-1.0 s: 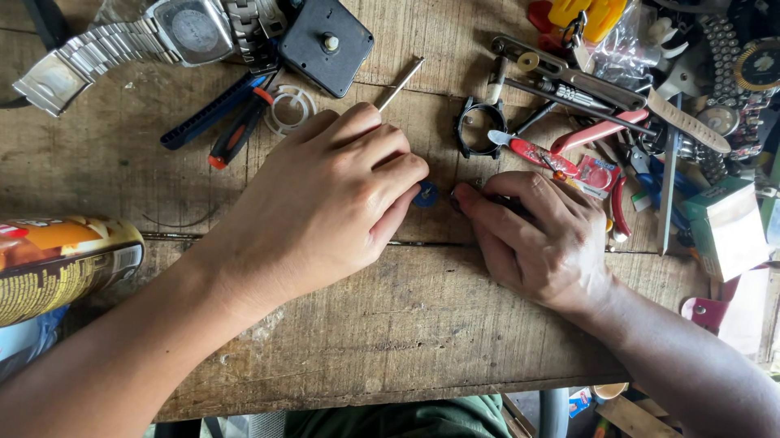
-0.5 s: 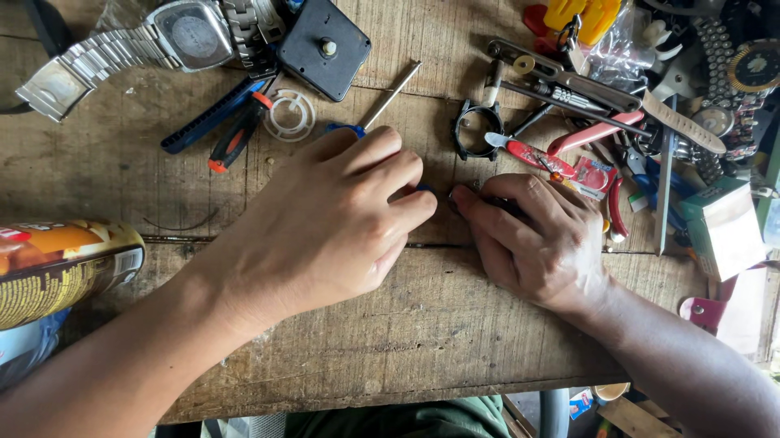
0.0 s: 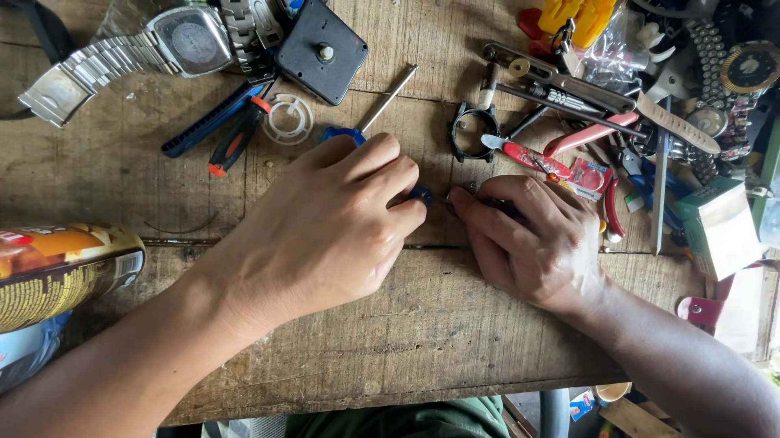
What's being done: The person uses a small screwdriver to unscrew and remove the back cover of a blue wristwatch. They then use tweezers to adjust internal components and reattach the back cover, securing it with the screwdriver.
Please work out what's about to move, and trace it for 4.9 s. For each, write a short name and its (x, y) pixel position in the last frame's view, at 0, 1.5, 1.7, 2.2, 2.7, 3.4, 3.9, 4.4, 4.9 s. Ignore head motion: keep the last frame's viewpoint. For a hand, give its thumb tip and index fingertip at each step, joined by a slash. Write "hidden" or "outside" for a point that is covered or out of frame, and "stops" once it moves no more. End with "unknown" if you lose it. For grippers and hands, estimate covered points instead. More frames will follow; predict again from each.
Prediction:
blue watch case: (342, 136) (372, 157) (424, 146) (406, 120) (415, 132) (442, 176) (448, 185) (443, 181) (459, 193)
small round blue watch dial: (420, 195) (420, 195) (420, 195) (426, 194) (426, 198) (460, 168) hidden hidden hidden
left hand: (401, 216)/(385, 228) (378, 177)/(355, 127) (428, 187)/(435, 132) (394, 146)/(409, 96) (399, 150)/(406, 106) (419, 191)/(449, 153) (437, 197)/(455, 157) (428, 193)/(457, 148) (441, 210)/(474, 157)
right hand: (464, 208)/(452, 198) (478, 197)/(480, 168) (443, 208)/(459, 164) (445, 203)/(454, 173) (452, 208)/(447, 192) (500, 177)/(487, 149) (473, 174)/(474, 155) (456, 192)/(456, 174) (472, 213)/(480, 177)

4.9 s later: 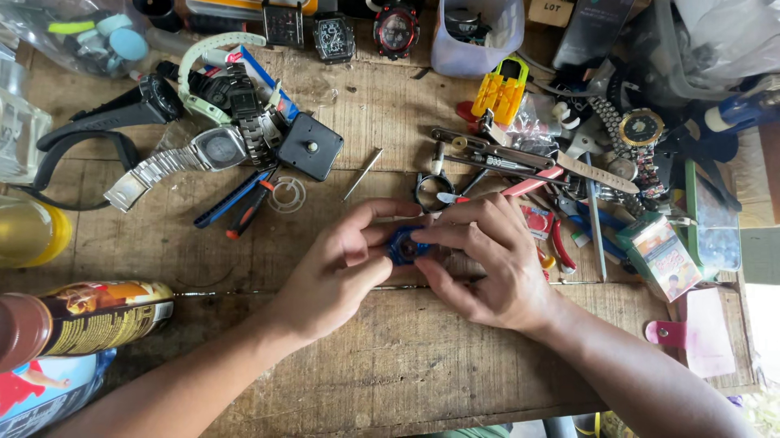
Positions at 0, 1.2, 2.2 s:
blue watch case: (406, 245) (424, 242) (432, 256)
left hand: (398, 259)/(420, 217) (423, 280)/(433, 214) (424, 267)/(433, 240)
right hand: (420, 259)/(421, 232) (428, 256)/(440, 236) (449, 253)/(440, 240)

